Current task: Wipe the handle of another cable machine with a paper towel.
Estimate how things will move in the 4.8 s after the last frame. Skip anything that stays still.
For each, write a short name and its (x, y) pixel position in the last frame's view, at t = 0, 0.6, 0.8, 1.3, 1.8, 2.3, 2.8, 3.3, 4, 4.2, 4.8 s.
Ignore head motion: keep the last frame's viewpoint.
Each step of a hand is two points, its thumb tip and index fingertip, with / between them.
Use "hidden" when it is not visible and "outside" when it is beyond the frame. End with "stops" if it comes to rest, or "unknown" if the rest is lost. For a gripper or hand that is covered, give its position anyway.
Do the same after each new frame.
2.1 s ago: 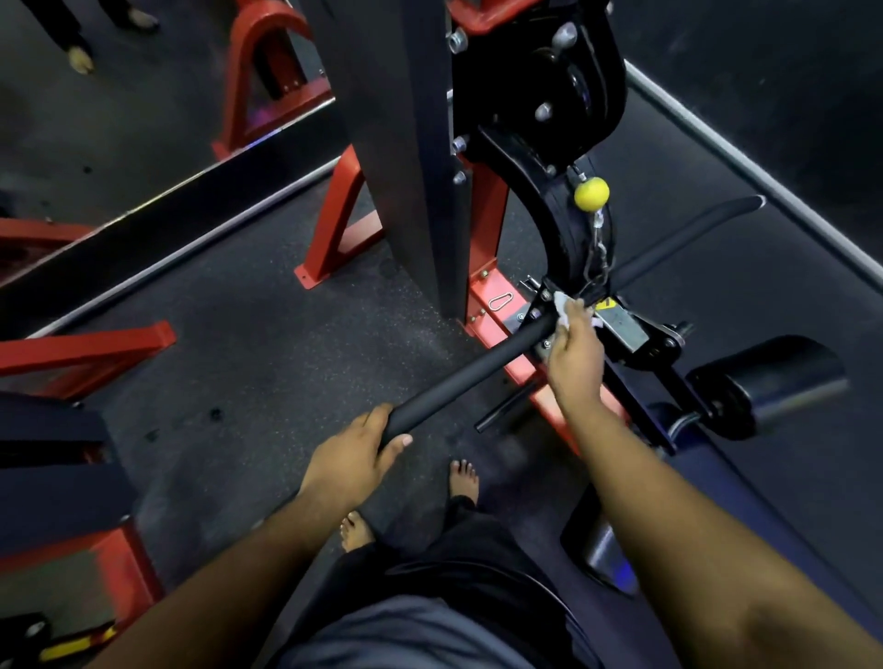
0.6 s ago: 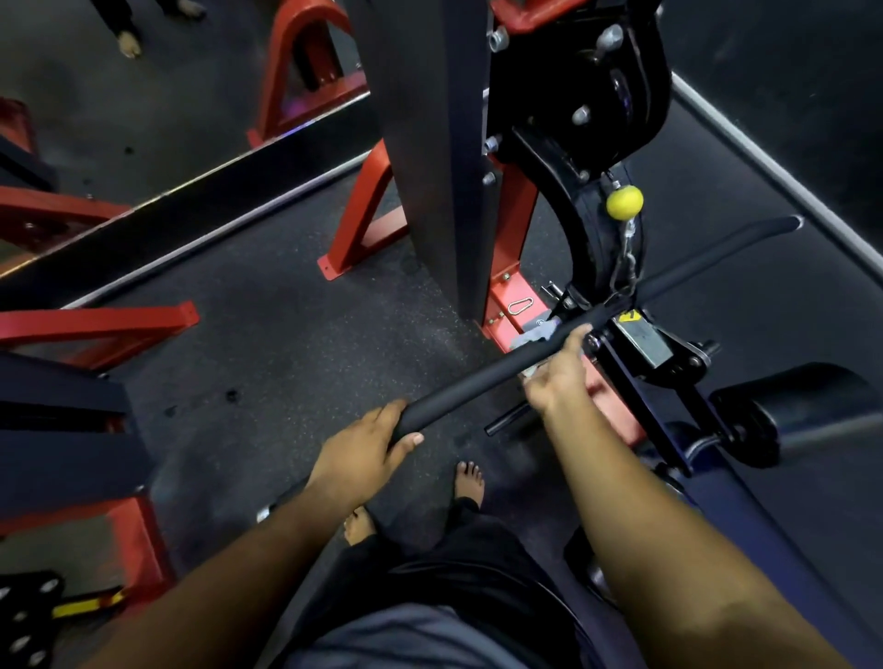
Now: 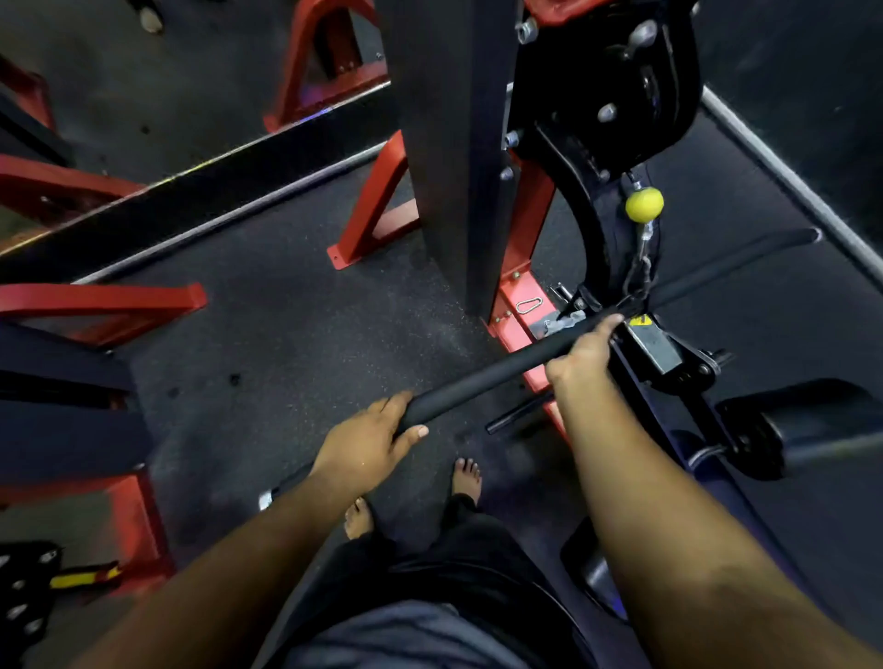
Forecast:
white paper towel: (566, 326) (511, 348) (522, 339) (562, 360) (560, 332) (545, 341) (523, 352) (471, 383) (423, 390) (428, 381) (320, 451)
long black cable bar handle: (628, 308) (612, 311) (611, 313) (603, 315) (614, 312) (612, 315) (610, 315) (602, 320) (596, 323) (587, 327) (558, 346)
left hand: (422, 425)/(409, 390) (373, 449)/(360, 423) (373, 453)/(359, 431) (369, 452)/(357, 427) (372, 453)/(359, 428) (372, 454)/(357, 433) (370, 456)/(355, 435) (368, 456)/(354, 434) (330, 476)/(306, 474) (317, 482)/(300, 481) (296, 497)/(308, 461)
right hand: (617, 311)/(579, 316) (544, 331)/(516, 343) (576, 326)/(540, 337) (554, 347)/(555, 344) (561, 349)/(553, 329) (538, 358)/(548, 332) (491, 383)/(522, 340) (436, 418)/(469, 359) (412, 441)/(425, 378) (430, 424)/(420, 387) (342, 503)/(306, 467)

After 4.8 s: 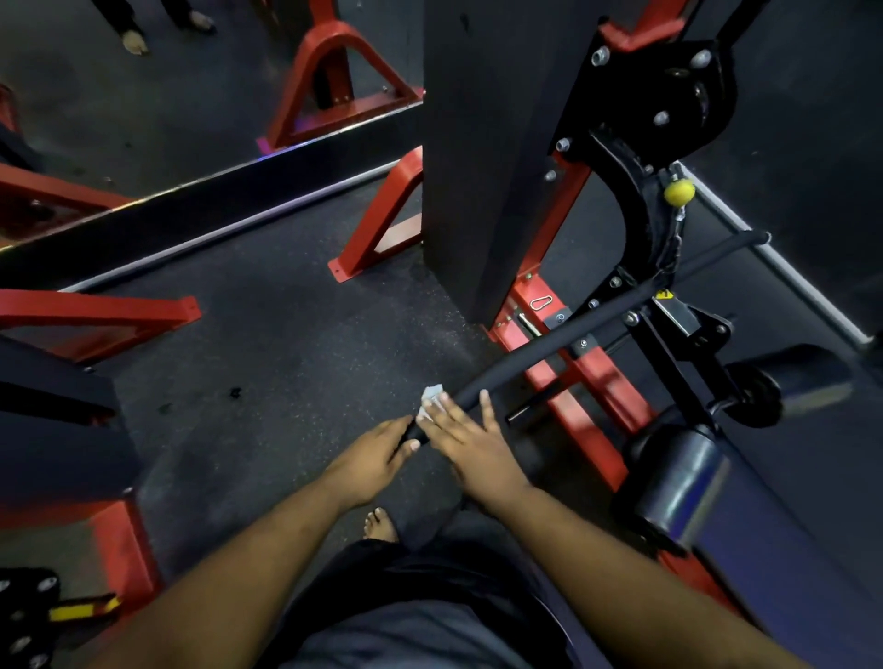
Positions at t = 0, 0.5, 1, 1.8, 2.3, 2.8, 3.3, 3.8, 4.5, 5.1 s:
white paper towel: (430, 400) (448, 399) (481, 388) (418, 401) (428, 398) (491, 373) (517, 337) (516, 337) (541, 354) (602, 329)
long black cable bar handle: (654, 284) (651, 290) (649, 289) (641, 286) (644, 284) (661, 283) (673, 276) (685, 269) stops
left hand: (416, 440)/(412, 414) (416, 440)/(419, 417) (410, 431)/(415, 408) (407, 429)/(410, 391) (410, 431)/(411, 383) (422, 428)/(435, 378) (453, 401)/(439, 372) (488, 377)/(462, 349) (519, 364)/(496, 340) (514, 368)/(499, 345)
right hand: (452, 448)/(422, 413) (457, 458)/(443, 407) (462, 402)/(485, 381) (450, 402)/(407, 403) (489, 395)/(419, 389) (555, 351)/(484, 351) (571, 315)/(522, 324) (538, 338)/(516, 336) (558, 345)/(539, 337) (613, 324)/(601, 314)

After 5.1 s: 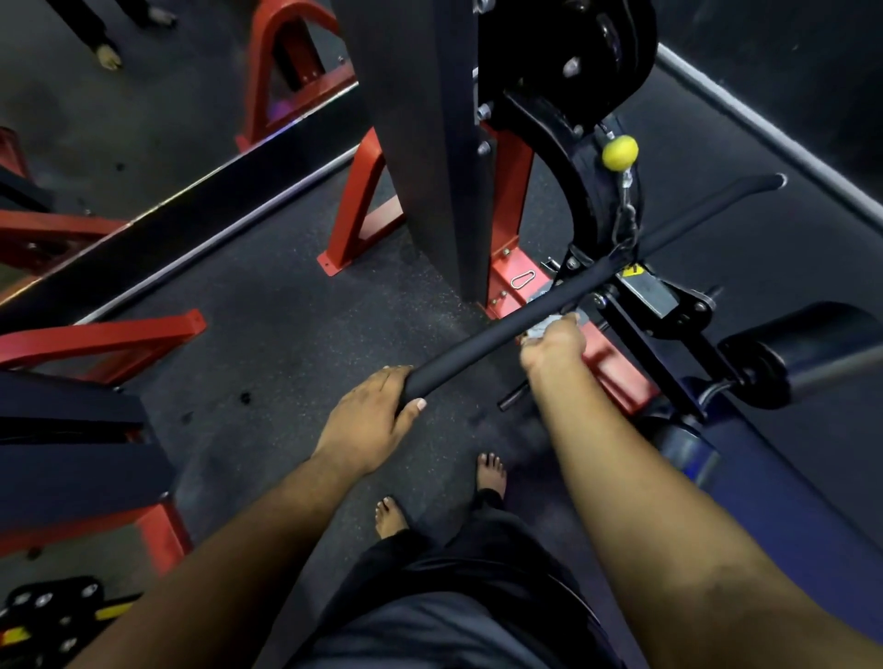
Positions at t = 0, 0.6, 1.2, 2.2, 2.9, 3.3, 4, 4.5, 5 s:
white paper towel: (548, 326) (548, 324) (544, 336) (557, 286) (561, 281) (589, 273) (563, 297) (570, 278) (567, 282)
right hand: (561, 318)/(545, 309) (566, 272)/(537, 292) (550, 323)/(542, 315) (533, 316)/(557, 297) (529, 313)/(563, 275) (551, 267)/(603, 283) (562, 272)/(562, 277) (615, 248)/(585, 265) (606, 257)/(575, 274)

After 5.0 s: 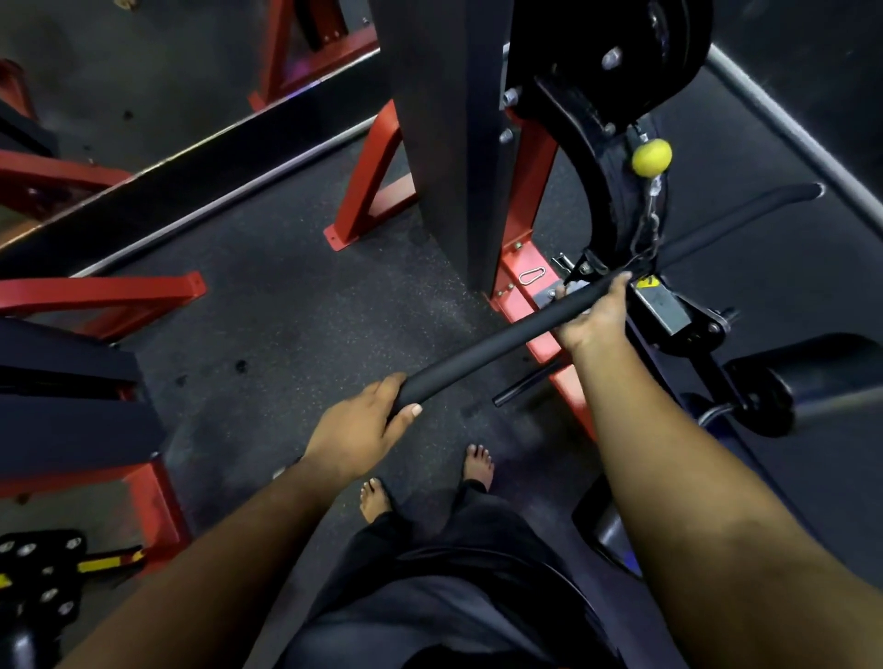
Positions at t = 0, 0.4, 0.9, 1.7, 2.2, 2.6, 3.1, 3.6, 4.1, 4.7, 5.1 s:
white paper towel: (578, 290) (588, 309) (564, 294) (515, 329) (544, 330) (493, 337) (510, 348) (518, 314) (513, 318) (506, 323) (525, 321)
long black cable bar handle: (635, 269) (632, 269) (632, 270) (629, 271) (630, 271) (628, 272) (626, 273) (618, 278) stops
left hand: (414, 404)/(403, 375) (413, 403)/(402, 374) (413, 404)/(402, 371) (416, 410)/(406, 376) (414, 408)/(404, 375) (415, 410)/(406, 378) (413, 409)/(405, 373) (374, 432)/(368, 396) stops
right hand: (622, 268)/(587, 282) (584, 289)/(570, 288) (534, 309)/(567, 289) (493, 340)/(509, 325) (498, 316)/(542, 330) (536, 313)/(498, 326) (515, 329)/(507, 328) (487, 337)/(522, 313) (429, 355)/(482, 361) (452, 360)/(487, 323) (465, 335)/(531, 319)

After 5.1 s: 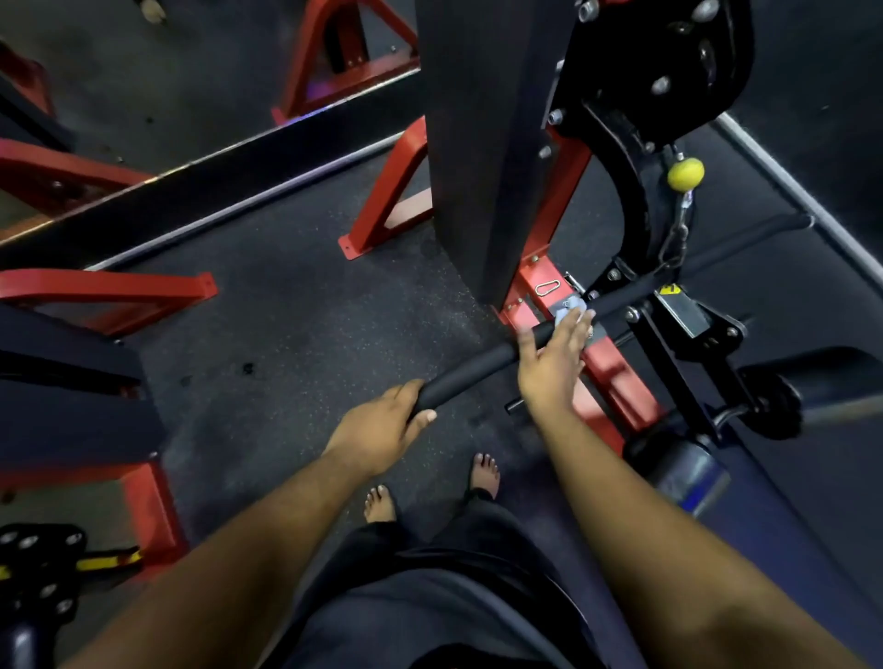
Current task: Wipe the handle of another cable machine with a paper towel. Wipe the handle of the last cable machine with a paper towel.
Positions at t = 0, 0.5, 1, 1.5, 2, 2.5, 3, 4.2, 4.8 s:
white paper towel: (571, 313) (533, 320) (477, 344) (498, 353) (428, 367) (370, 410) (389, 442) outside outside
left hand: (430, 411)/(421, 380) (430, 410)/(419, 380) (410, 419)/(400, 391) (366, 436)/(360, 406) (353, 450)/(355, 408) (344, 452)/(348, 412) (343, 467)/(348, 421) outside outside
right hand: (518, 322)/(574, 313) (570, 306)/(536, 313) (506, 330)/(477, 337) (497, 366)/(498, 343) (430, 375)/(425, 352) (379, 425)/(375, 388) (395, 430)/(379, 429) outside outside

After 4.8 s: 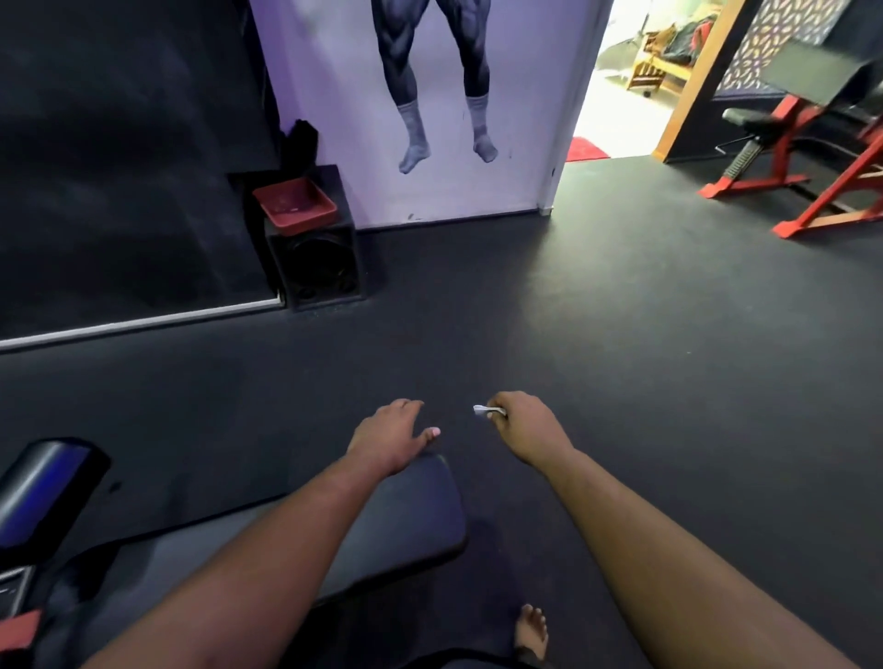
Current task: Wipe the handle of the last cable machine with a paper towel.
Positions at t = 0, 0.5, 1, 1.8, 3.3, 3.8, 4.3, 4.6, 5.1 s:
white paper towel: (486, 410) (557, 324) (506, 253) (339, 245) outside outside outside outside outside
left hand: (437, 428)/(419, 401) (539, 345)/(516, 330) (486, 269)/(466, 264) (343, 257)/(318, 269) outside outside outside outside outside
right hand: (494, 414)/(490, 414) (558, 322)/(556, 325) (510, 251)/(508, 256) (339, 244)/(341, 246) outside outside outside outside outside

